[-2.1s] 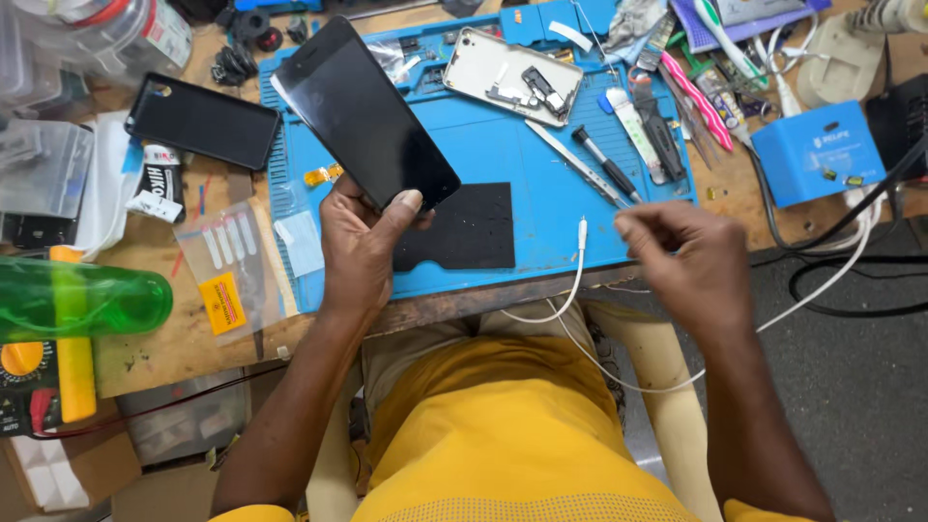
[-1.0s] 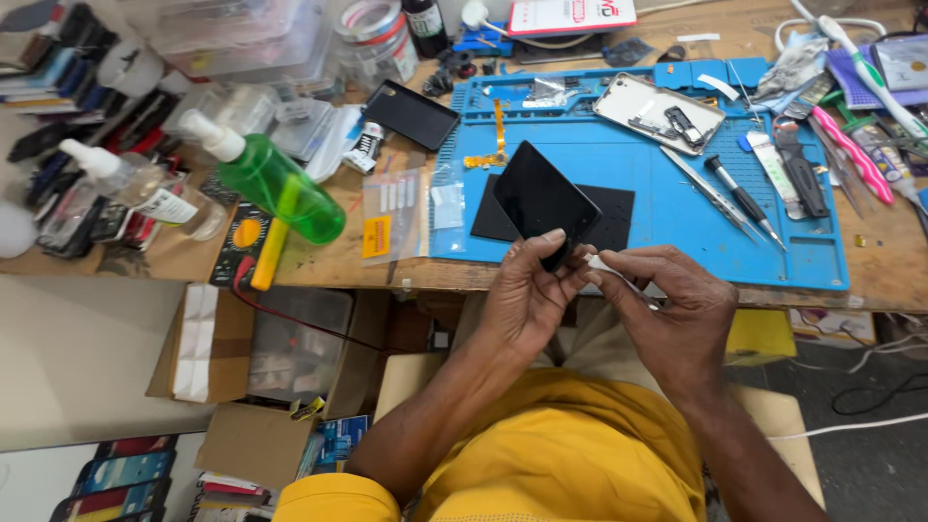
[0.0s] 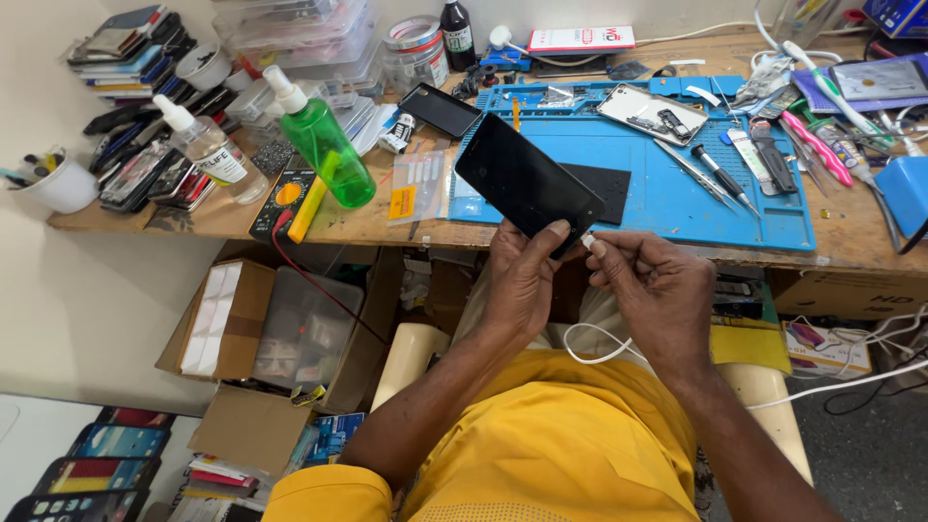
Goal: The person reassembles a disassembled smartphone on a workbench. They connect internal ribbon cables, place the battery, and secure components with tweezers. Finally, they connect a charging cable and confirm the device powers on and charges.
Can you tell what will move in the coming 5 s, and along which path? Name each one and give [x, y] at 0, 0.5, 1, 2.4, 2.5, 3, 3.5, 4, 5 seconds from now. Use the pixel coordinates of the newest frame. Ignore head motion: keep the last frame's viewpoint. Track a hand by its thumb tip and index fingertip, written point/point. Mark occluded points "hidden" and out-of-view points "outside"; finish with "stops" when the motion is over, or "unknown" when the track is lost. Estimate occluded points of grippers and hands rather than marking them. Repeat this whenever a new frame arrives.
black smartphone: [528, 181] [524, 181] [518, 173] [508, 184] [506, 181] [512, 189] [563, 191] [608, 185] [640, 170]
white charging cable: [761, 405] [742, 423] [744, 422] [750, 420] [754, 421] [740, 414] [681, 395] [689, 403] [758, 403]
left hand: [561, 227]/[550, 209] [557, 236]/[547, 217] [550, 229]/[541, 209] [549, 236]/[543, 231] [548, 236]/[544, 229] [555, 247]/[548, 244] [583, 260]/[580, 236] [593, 259]/[597, 220] [630, 238]/[621, 208]
right hand: [599, 247]/[597, 235] [590, 253]/[588, 241] [579, 248]/[578, 234] [569, 265]/[567, 247] [577, 262]/[569, 249] [577, 269]/[568, 262] [591, 263]/[593, 227] [604, 253]/[607, 230] [640, 241]/[647, 215]

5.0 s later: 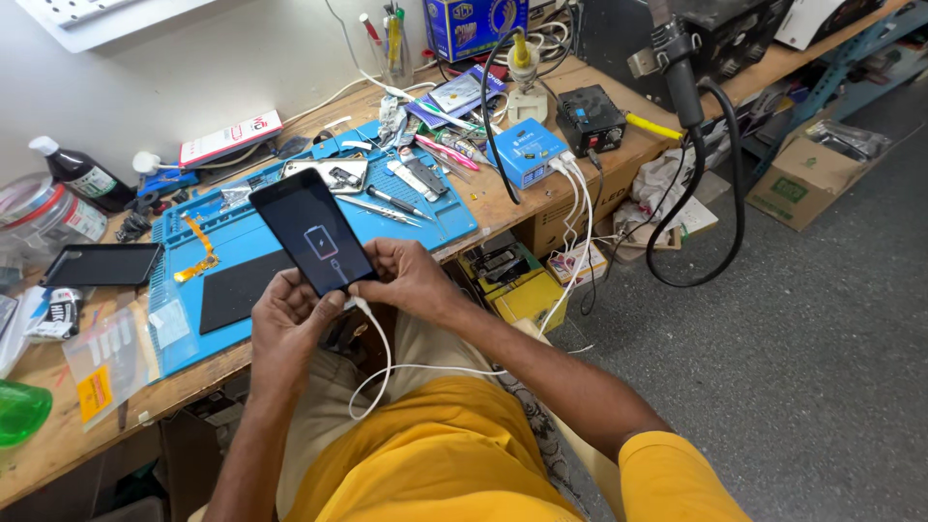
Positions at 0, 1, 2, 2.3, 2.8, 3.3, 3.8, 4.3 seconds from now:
black smartphone: [315, 236] [336, 182] stops
white charging cable: [486, 373] [502, 350] stops
left hand: [341, 296]/[322, 274] [667, 406]/[663, 384] [652, 402]/[651, 383] stops
right hand: [355, 292]/[349, 267] [371, 234]/[363, 209] stops

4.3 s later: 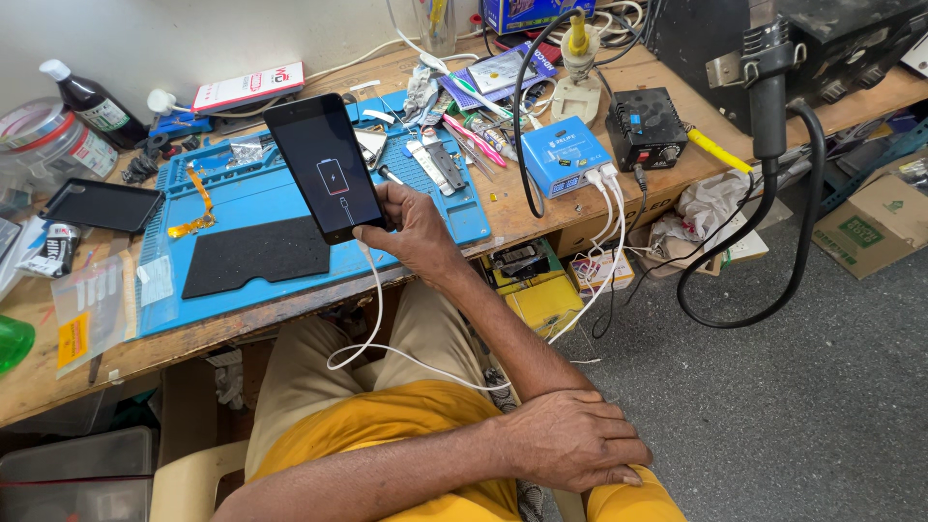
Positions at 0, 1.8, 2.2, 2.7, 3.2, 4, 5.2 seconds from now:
black smartphone: [326, 168] [346, 162] [324, 170] stops
left hand: [634, 490]/[636, 465] [631, 502]/[670, 480] [639, 491]/[640, 466] stops

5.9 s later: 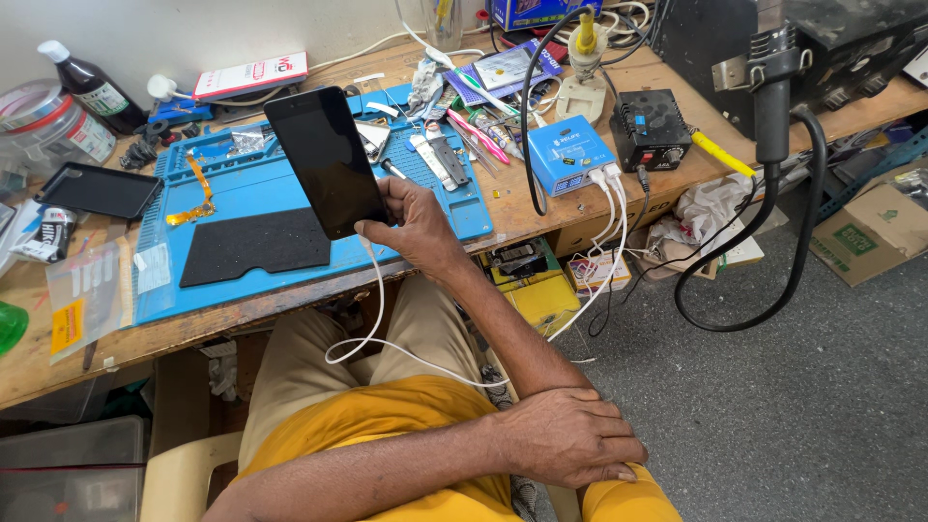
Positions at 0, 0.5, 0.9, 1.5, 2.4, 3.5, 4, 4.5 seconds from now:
left hand: [630, 484]/[632, 462] [629, 482]/[634, 462] [630, 484]/[634, 461] [631, 481]/[636, 460] [628, 481]/[635, 459] outside/[673, 508] unknown

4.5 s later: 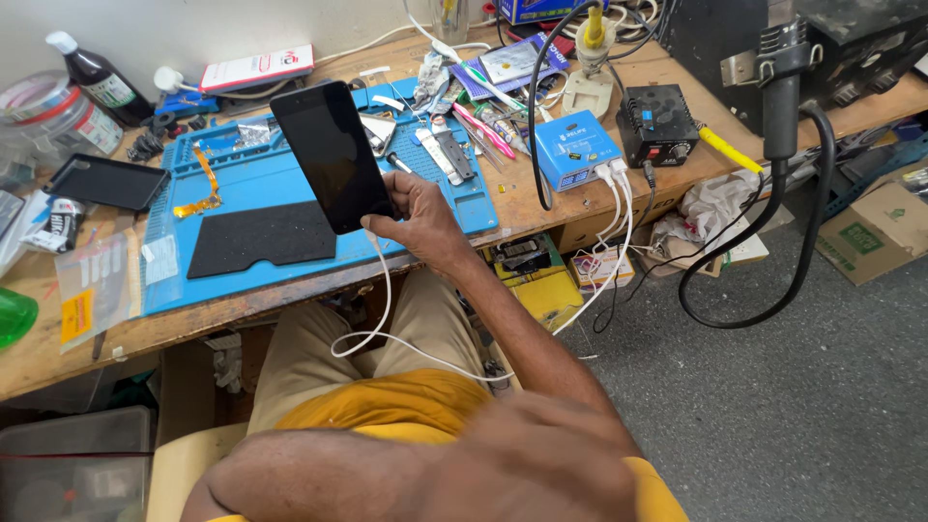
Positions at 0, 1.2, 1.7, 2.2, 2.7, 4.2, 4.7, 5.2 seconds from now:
black smartphone: [332, 157] [352, 151] [351, 151] [338, 167] [366, 183] [332, 203] [326, 204] [301, 199]
white charging cable: [490, 378] [491, 379] [492, 377] [483, 379] [472, 392] [464, 398] [462, 399] [452, 405]
left hand: outside outside [330, 378]/[279, 370] [327, 225]/[287, 175] [274, 242]/[280, 195] [287, 217]/[293, 204] [280, 218]/[281, 202] [298, 255]/[275, 210]
right hand: [365, 222]/[365, 195] [374, 218]/[368, 188] [374, 217]/[367, 186] [360, 224]/[365, 200] [376, 251]/[363, 221] [357, 261]/[340, 229] [354, 264]/[339, 236] [332, 259]/[333, 229]

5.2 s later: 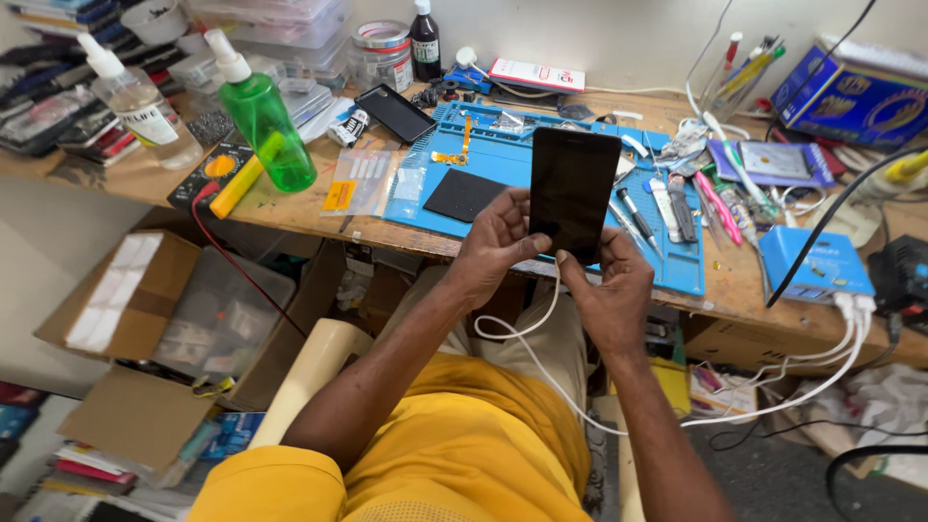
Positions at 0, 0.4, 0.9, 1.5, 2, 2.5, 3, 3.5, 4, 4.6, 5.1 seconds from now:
black smartphone: [571, 196] [554, 193] [545, 203] [541, 201] [557, 237] [551, 239] [556, 238] [543, 234] [555, 223] [557, 195] [569, 191]
white charging cable: [609, 431] [612, 427] [620, 429] [629, 432] [639, 432] [634, 430] [637, 429] [630, 423] [635, 430] [614, 424] [616, 423]
left hand: [550, 238]/[546, 194] [546, 246]/[551, 227] [536, 255]/[547, 237] [536, 262]/[544, 238] [543, 289]/[525, 203] [535, 290]/[527, 211] [534, 289]/[521, 212] [525, 287]/[516, 206] [534, 282]/[518, 202] [546, 249]/[526, 186] [565, 241]/[551, 174]
right hand: [561, 253]/[575, 230] [555, 257]/[570, 234] [549, 269]/[557, 249] [566, 258]/[571, 227] [596, 244]/[590, 239] [592, 247]/[587, 244] [598, 247]/[592, 241] [587, 243]/[579, 236] [603, 236]/[585, 229] [547, 254]/[555, 234] [556, 246]/[566, 223]

